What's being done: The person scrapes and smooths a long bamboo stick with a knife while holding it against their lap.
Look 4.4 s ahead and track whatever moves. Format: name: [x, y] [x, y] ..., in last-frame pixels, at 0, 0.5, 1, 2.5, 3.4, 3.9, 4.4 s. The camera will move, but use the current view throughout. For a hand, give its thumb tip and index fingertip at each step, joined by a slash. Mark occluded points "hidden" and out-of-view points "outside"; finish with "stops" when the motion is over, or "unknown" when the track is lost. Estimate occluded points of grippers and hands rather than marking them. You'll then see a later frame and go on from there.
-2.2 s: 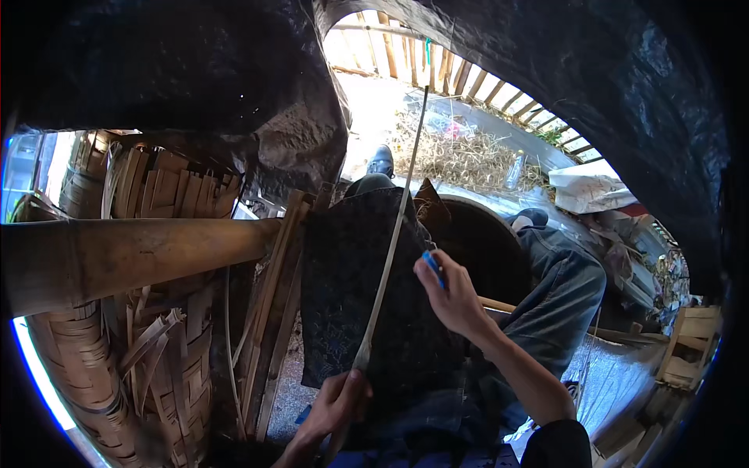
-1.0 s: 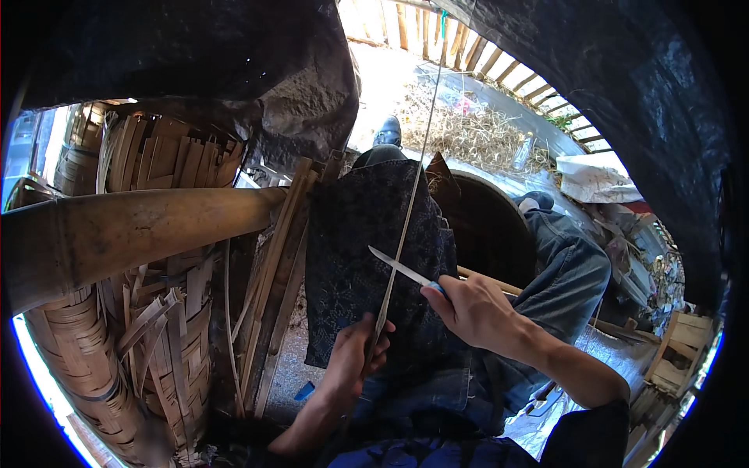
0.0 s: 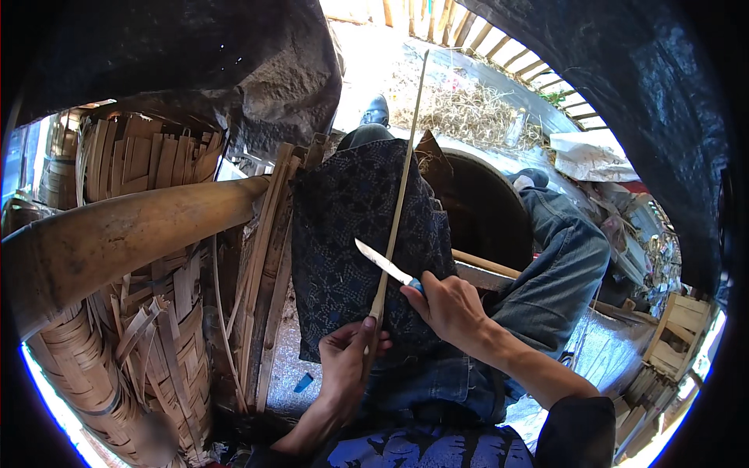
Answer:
long thin bamboo stick: [394, 228] [397, 222] [388, 232] [387, 244] [363, 291] [352, 307] [357, 272]
knife with blue handle: [404, 277] [409, 258] [401, 207] [404, 261] [388, 236] [401, 184] [458, 147]
left hand: [367, 319]/[379, 325] [364, 319]/[375, 327] [362, 323]/[373, 332] [351, 334]/[372, 360] [322, 377]/[326, 405] [307, 417]/[312, 439] [304, 383]/[313, 406]
right hand: [403, 291]/[432, 300] [413, 266]/[438, 282] [405, 218]/[428, 233] [411, 275]/[430, 277] [395, 248]/[422, 262] [410, 196]/[424, 207] [462, 129]/[452, 152]

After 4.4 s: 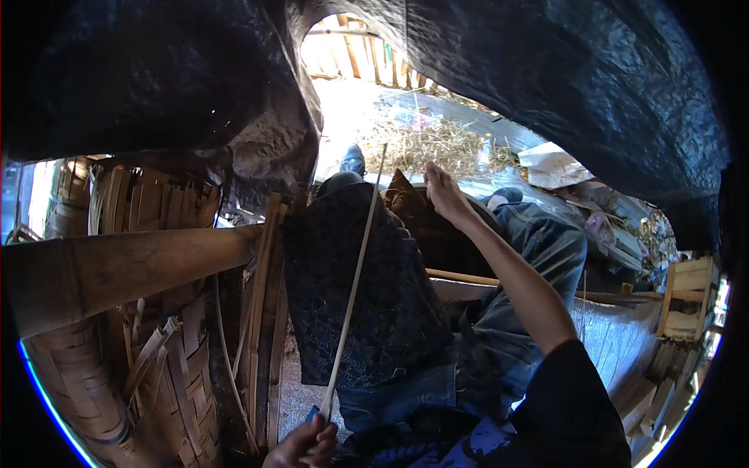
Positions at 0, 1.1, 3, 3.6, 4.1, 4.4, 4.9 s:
long thin bamboo stick: [351, 300] [367, 285] [371, 281] [366, 281] [364, 296] [361, 298] [361, 291]
knife with blue handle: [428, 178] [384, 265] [392, 252] [385, 258] [385, 222] [383, 209] [387, 229]
left hand: [311, 406]/[320, 427] [347, 348]/[341, 371] [361, 350]/[362, 380] [347, 363]/[348, 390] [341, 394]/[347, 418] [335, 410]/[345, 423] [348, 380]/[353, 395]
right hand: [429, 161]/[425, 184] [388, 273]/[409, 280] [397, 257]/[416, 271] [393, 261]/[417, 276] [391, 228]/[407, 248] [389, 216]/[403, 233] [391, 236]/[411, 254]

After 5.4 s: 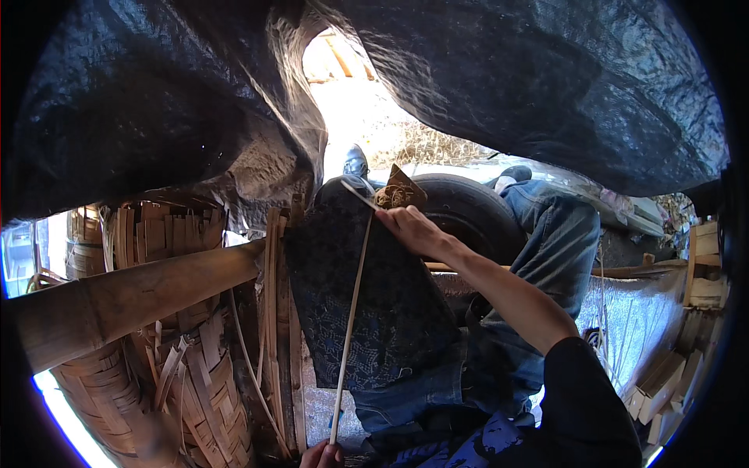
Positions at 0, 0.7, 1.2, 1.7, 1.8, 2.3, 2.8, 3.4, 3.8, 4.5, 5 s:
long thin bamboo stick: [351, 322] [368, 284] [379, 296] [384, 296] [382, 291] stops
knife with blue handle: [373, 206] [385, 284] [392, 299] [392, 227] [388, 248] [404, 316] [396, 309] [392, 283] [396, 280] [398, 266] [402, 226]
left hand: [332, 446]/[342, 439] [358, 353]/[369, 372] [377, 345]/[385, 360] stops
right hand: [380, 209]/[400, 228] [391, 294]/[415, 303] [396, 304]/[424, 315] [397, 239]/[417, 255] [395, 258]/[415, 271] [407, 325]/[436, 330] [399, 316]/[428, 322] [395, 294]/[422, 303] [400, 280]/[425, 291] [402, 271]/[427, 284] [404, 233]/[422, 248]

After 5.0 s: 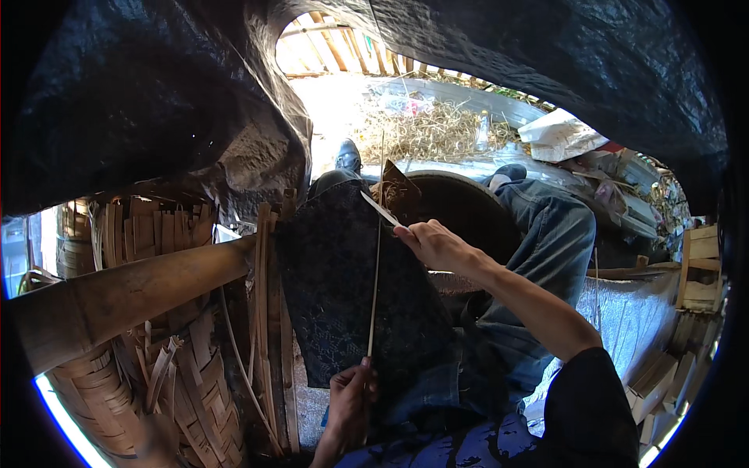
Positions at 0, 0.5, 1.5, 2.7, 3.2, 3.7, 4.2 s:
long thin bamboo stick: [376, 285] [364, 284] [354, 293] [359, 285] [360, 298] [342, 283] [378, 283]
knife with blue handle: [394, 222] [393, 250] [397, 179] [380, 266] [378, 223] [387, 238] [383, 247]
left hand: [364, 357]/[374, 373] [353, 365]/[364, 381] [336, 391]/[349, 405] [345, 344]/[351, 372] [344, 368]/[350, 398] [336, 358]/[355, 382] [351, 366]/[357, 389]
right hand: [397, 229]/[415, 245] [398, 257]/[413, 267] [389, 175]/[398, 192] [384, 274]/[413, 281] [381, 230]/[406, 245] [392, 244]/[406, 252] [391, 253]/[411, 262]

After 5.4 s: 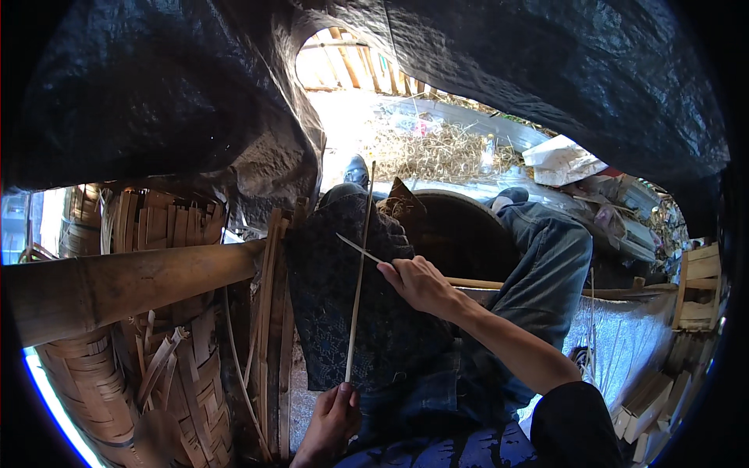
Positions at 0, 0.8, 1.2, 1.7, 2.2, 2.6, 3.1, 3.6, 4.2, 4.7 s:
long thin bamboo stick: [356, 307] [353, 312] [348, 318] [320, 320] [368, 287] [364, 290] [349, 295] [371, 291] [380, 295] [355, 290]
knife with blue handle: [376, 260] [370, 225] [366, 211] [400, 189] [410, 232] [391, 217] [369, 271] [386, 322] [382, 280] [382, 311]
left hand: [346, 383]/[355, 403] [337, 405]/[344, 420] [329, 419]/[336, 435] [325, 426]/[334, 438] [358, 354]/[371, 366] [356, 359]/[371, 361] [347, 371]/[362, 382] [366, 343]/[379, 356] [371, 345]/[387, 358] [346, 344]/[365, 352]
right hand: [380, 266]/[403, 281] [376, 233]/[398, 250] [372, 214]/[386, 231] [397, 182]/[402, 199] [397, 237]/[402, 254] [372, 229]/[372, 242] [380, 280]/[395, 283] [390, 330]/[420, 330] [389, 294]/[414, 298] [392, 323]/[411, 326]

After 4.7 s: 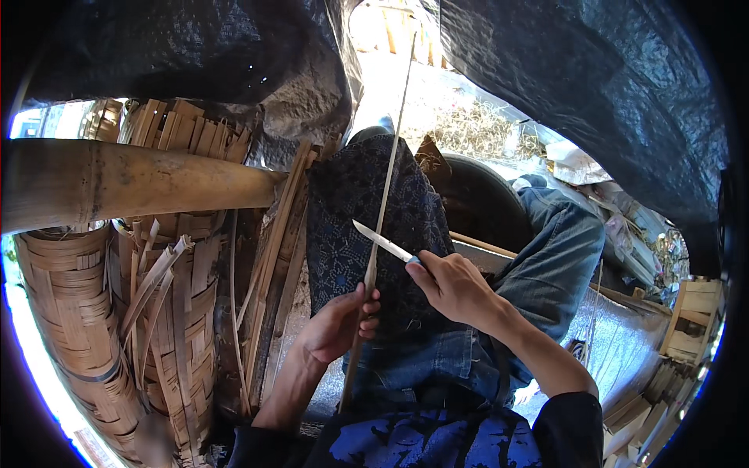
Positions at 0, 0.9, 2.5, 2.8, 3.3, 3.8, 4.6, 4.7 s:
long thin bamboo stick: [379, 228] [396, 224] [397, 211] [396, 222] [378, 224] [383, 234] [389, 227] [388, 228]
knife with blue handle: [403, 255] [404, 251] [407, 202] [407, 158] [402, 241] [400, 234] [409, 244] [404, 246]
left hand: [360, 284]/[379, 296] [381, 287]/[387, 292] [379, 292]/[386, 299] [377, 296]/[385, 302] [350, 333]/[362, 338] [358, 337]/[368, 343] stops
right hand: [412, 268]/[429, 276] [407, 258]/[431, 273] [414, 216]/[428, 229] [413, 170]/[422, 180] [407, 250]/[433, 263] [403, 245]/[433, 257] [414, 253]/[439, 263] [407, 256]/[434, 266]

